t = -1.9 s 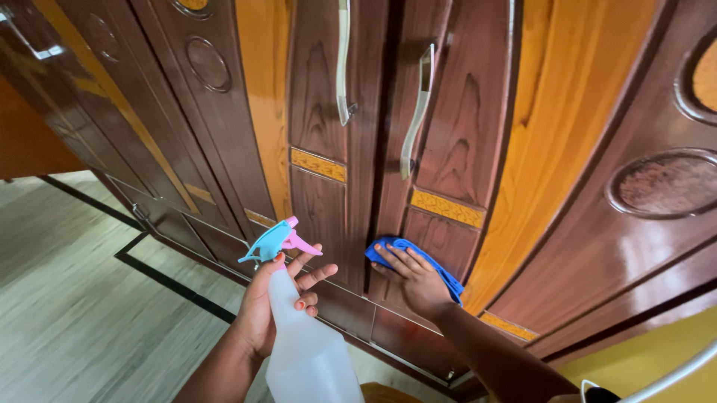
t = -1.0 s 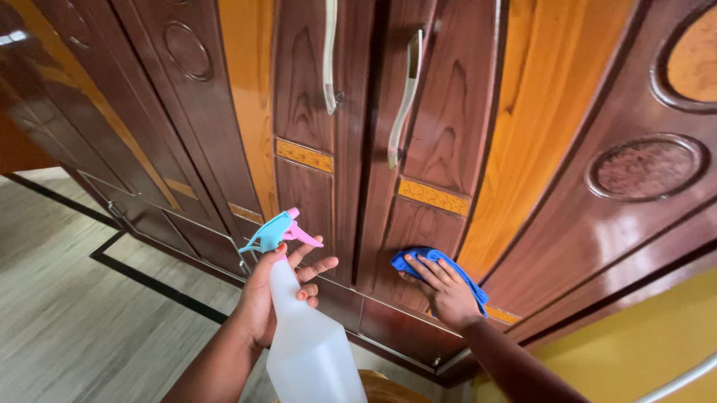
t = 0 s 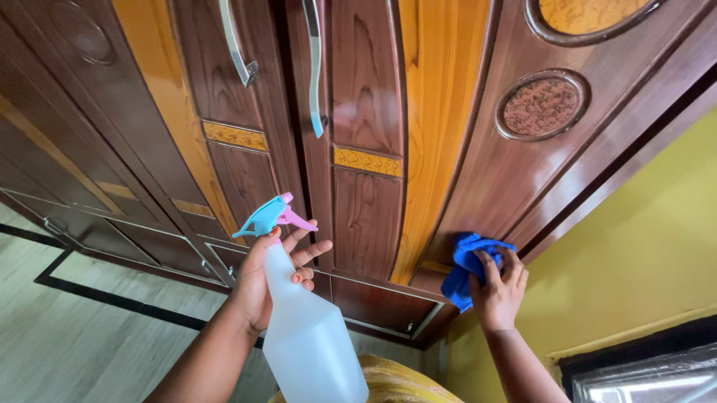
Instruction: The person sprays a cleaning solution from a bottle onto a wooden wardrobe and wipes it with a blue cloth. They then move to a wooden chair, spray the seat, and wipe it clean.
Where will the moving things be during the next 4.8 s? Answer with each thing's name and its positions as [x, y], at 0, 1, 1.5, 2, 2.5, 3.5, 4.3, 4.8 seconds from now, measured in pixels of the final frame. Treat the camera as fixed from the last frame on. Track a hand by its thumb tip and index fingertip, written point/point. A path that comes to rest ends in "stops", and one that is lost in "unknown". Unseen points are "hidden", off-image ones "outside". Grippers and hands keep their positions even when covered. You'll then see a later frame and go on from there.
white spray bottle with blue and pink trigger: [297, 317] [279, 306] [269, 300] [247, 297] [222, 295] [216, 280] [226, 309] [236, 318]
blue cleaning cloth: [470, 266] [435, 281] [420, 294] [396, 295] [351, 286] [318, 268] [312, 219] [325, 185]
left hand: [275, 230]/[311, 227] [253, 222]/[288, 222] [244, 216]/[279, 217] [222, 217]/[257, 218] [193, 218]/[231, 219] [184, 212]/[222, 212] [181, 235]/[223, 227] [190, 238]/[234, 230]
right hand: [474, 276]/[479, 253] [447, 274]/[461, 272] [434, 285]/[436, 275] [407, 286]/[406, 284] [362, 276]/[362, 278] [335, 265]/[334, 263] [341, 221]/[333, 221] [355, 194]/[343, 190]

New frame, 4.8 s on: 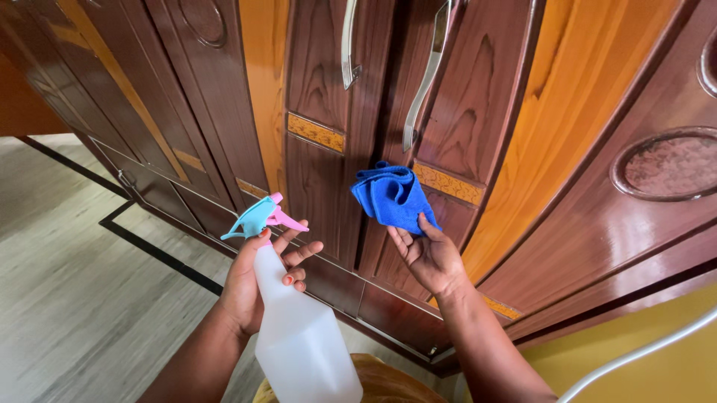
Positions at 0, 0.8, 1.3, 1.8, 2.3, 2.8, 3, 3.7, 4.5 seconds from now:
white spray bottle with blue and pink trigger: [292, 318] [281, 311] [273, 299] [268, 292] [286, 296] [300, 315] [308, 321] [323, 322] [314, 314]
blue cleaning cloth: [393, 198] [375, 243] [366, 265] [373, 285] [387, 287] [396, 261] [406, 242] [432, 218] [398, 273]
left hand: [265, 231]/[303, 228] [255, 225]/[291, 223] [247, 217]/[281, 218] [243, 211]/[276, 214] [267, 211]/[298, 214] [277, 228]/[311, 226] [285, 233]/[319, 230] [302, 233]/[335, 231] [295, 227]/[326, 226]
right hand: [423, 214]/[410, 206] [403, 248]/[397, 248] [391, 267]/[388, 267] [393, 282]/[390, 287] [411, 284]/[408, 288] [428, 265]/[420, 263] [438, 249]/[431, 248] [464, 234]/[452, 232] [428, 279]/[424, 276]

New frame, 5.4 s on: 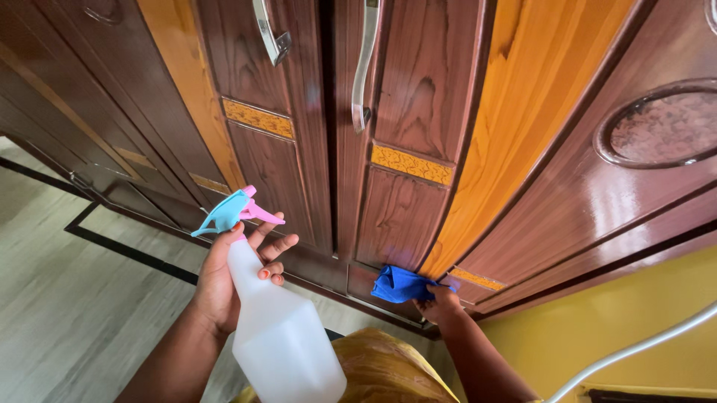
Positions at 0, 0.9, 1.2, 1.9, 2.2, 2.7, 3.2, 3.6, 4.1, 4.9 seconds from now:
white spray bottle with blue and pink trigger: [272, 313] [305, 331] [312, 333] [309, 329] [300, 320] [291, 306] [297, 299] [307, 305] [323, 316] [330, 324]
blue cleaning cloth: [406, 285] [459, 251] [511, 240] [461, 266] [447, 277] [436, 296] [446, 296] [464, 289] [503, 260] [596, 178]
left hand: [239, 226]/[278, 220] [276, 238]/[315, 231] [286, 239]/[324, 233] [284, 235]/[322, 231] [274, 228]/[313, 226] [268, 217]/[304, 217] [278, 210]/[314, 212] [286, 216]/[322, 215] [297, 228]/[337, 223] [307, 240]/[346, 232]
right hand: [426, 280]/[424, 282] [498, 258]/[487, 256] [559, 252]/[539, 241] [494, 267]/[487, 265] [476, 278]/[469, 274] [461, 296]/[458, 291] [472, 293]/[469, 288] [496, 283]/[488, 279] [548, 257]/[535, 255] [688, 170]/[653, 143]

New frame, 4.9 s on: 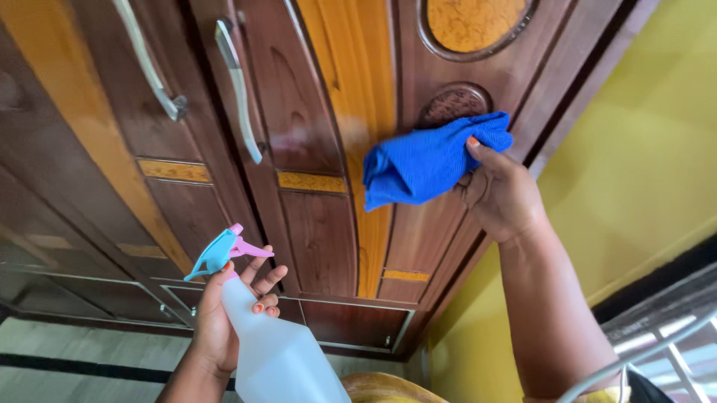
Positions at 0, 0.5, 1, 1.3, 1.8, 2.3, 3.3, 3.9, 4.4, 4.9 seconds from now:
white spray bottle with blue and pink trigger: [267, 336] [232, 353] [170, 373] [115, 386] outside outside outside outside outside outside
blue cleaning cloth: [431, 162] [364, 205] [282, 216] [219, 234] [117, 236] [29, 256] outside outside outside outside
left hand: [230, 264]/[269, 253] [172, 281]/[216, 263] [87, 311]/[138, 282] [17, 334]/[74, 299] outside outside outside outside unknown
right hand: [475, 144]/[456, 132] [378, 183]/[359, 173] [284, 196]/[271, 189] [213, 217]/[203, 211] [106, 215]/[101, 213] [16, 235]/[13, 241] outside outside outside outside

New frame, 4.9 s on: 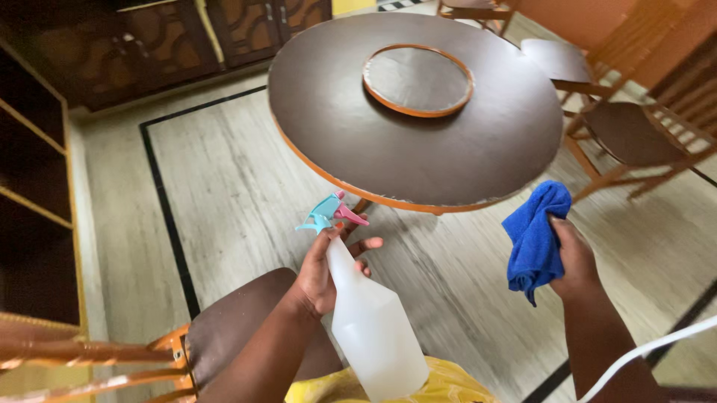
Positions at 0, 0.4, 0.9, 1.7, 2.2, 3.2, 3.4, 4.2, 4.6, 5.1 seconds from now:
white spray bottle with blue and pink trigger: [365, 303] [404, 268] [437, 263] [352, 246] [307, 249] [336, 208] [339, 212] [344, 224] [344, 230] [338, 291]
blue cleaning cloth: [536, 238] [531, 189] [517, 169] [434, 137] [387, 138] [336, 111] [330, 113] [316, 123] [310, 131] [301, 159]
left hand: [339, 227]/[363, 219] [368, 204]/[380, 196] [392, 208]/[397, 205] [294, 199]/[303, 187] [241, 211]/[252, 199] [269, 194]/[264, 187] [272, 200]/[267, 197] [279, 220]/[264, 225] [281, 230]/[268, 233] [275, 305]/[257, 312]
right hand: [556, 216]/[541, 212] [544, 165]/[531, 165] [524, 145]/[514, 149] [436, 114]/[426, 119] [384, 115]/[377, 122] [327, 90]/[321, 100] [321, 94]/[316, 105] [303, 103]/[299, 117] [297, 112]/[294, 125] [284, 143]/[282, 156]

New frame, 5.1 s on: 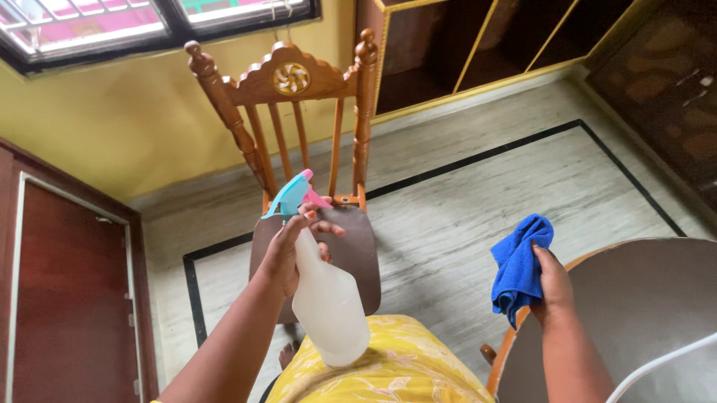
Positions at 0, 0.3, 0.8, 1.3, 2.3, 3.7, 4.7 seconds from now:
white spray bottle with blue and pink trigger: [323, 284] [281, 290] [281, 311] [285, 329] [265, 329] [258, 313] [269, 292]
blue cleaning cloth: [520, 266] [472, 258] [401, 256] [381, 255] [370, 263] [369, 279] [344, 251]
left hand: [310, 216]/[315, 206] [285, 237]/[291, 221] [298, 285]/[299, 273] [319, 309]/[314, 302] [268, 296]/[261, 291] [280, 303]/[283, 286] [283, 297]/[281, 281]
right hand: [538, 243]/[522, 242] [485, 236]/[475, 234] [405, 235]/[402, 236] [386, 237]/[383, 239] [373, 245]/[371, 248] [370, 261]/[369, 263] [338, 271]/[343, 246]

